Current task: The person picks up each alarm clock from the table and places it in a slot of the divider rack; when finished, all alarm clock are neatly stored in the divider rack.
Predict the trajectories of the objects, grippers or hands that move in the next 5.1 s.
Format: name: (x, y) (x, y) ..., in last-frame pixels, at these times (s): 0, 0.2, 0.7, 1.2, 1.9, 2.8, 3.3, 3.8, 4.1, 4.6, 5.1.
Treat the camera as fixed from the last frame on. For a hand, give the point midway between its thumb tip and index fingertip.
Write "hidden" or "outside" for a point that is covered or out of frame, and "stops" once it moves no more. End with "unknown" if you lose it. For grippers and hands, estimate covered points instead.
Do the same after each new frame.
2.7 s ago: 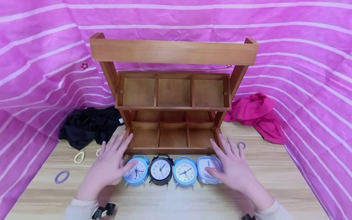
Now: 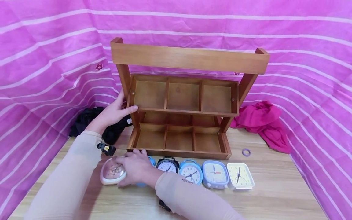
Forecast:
cream alarm clock with pink face: (114, 170) (114, 170) (128, 148) (145, 136) (151, 138) stops
round light blue alarm clock: (143, 173) (143, 173) (143, 173) (143, 173) (143, 173) (143, 173) (143, 173) (141, 173) (140, 173) (148, 158) (174, 134)
right hand: (111, 176) (110, 175) (124, 153) (142, 139) (148, 141) (150, 141) (135, 163) (136, 175) (134, 175) (143, 159) (168, 136)

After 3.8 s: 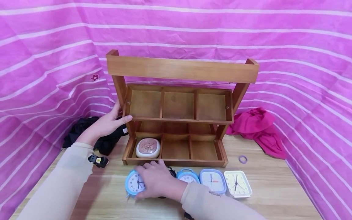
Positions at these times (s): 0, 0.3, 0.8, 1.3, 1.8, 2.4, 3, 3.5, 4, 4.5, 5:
round light blue alarm clock: (137, 183) (136, 183) (144, 167) (170, 142) (174, 145) (175, 147) stops
right hand: (132, 185) (130, 185) (139, 168) (165, 144) (170, 146) (171, 149) (171, 152) (160, 165) (156, 183) stops

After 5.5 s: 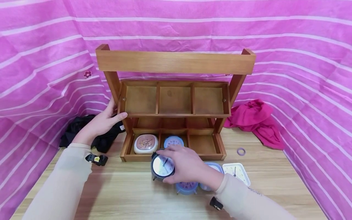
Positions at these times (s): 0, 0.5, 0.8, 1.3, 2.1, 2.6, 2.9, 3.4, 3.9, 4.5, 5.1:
round black alarm clock: (163, 166) (183, 148) (194, 141) (202, 140) (203, 145) (203, 145) (203, 145) (203, 145) (203, 145) (203, 145) hidden
round light blue alarm clock: (187, 182) (187, 182) (187, 182) (187, 182) (187, 182) (187, 182) (187, 182) (187, 179) (183, 170) (166, 118) (142, 96)
right hand: (157, 168) (178, 150) (189, 143) (198, 142) (199, 146) (192, 148) (184, 168) (181, 181) (177, 172) (158, 119) (135, 95)

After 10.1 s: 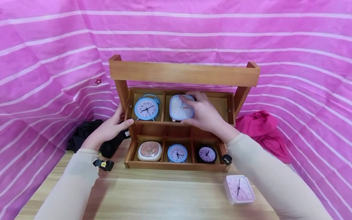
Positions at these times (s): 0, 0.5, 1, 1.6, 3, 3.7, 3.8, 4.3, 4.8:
square white alarm clock: (239, 189) (239, 189) (239, 189) (239, 189) (240, 177) (223, 109) (218, 108) (214, 110) (214, 111)
right hand: (178, 110) (180, 116) (191, 126) (237, 175) (238, 178) (221, 111) (217, 109) (212, 111) (210, 112)

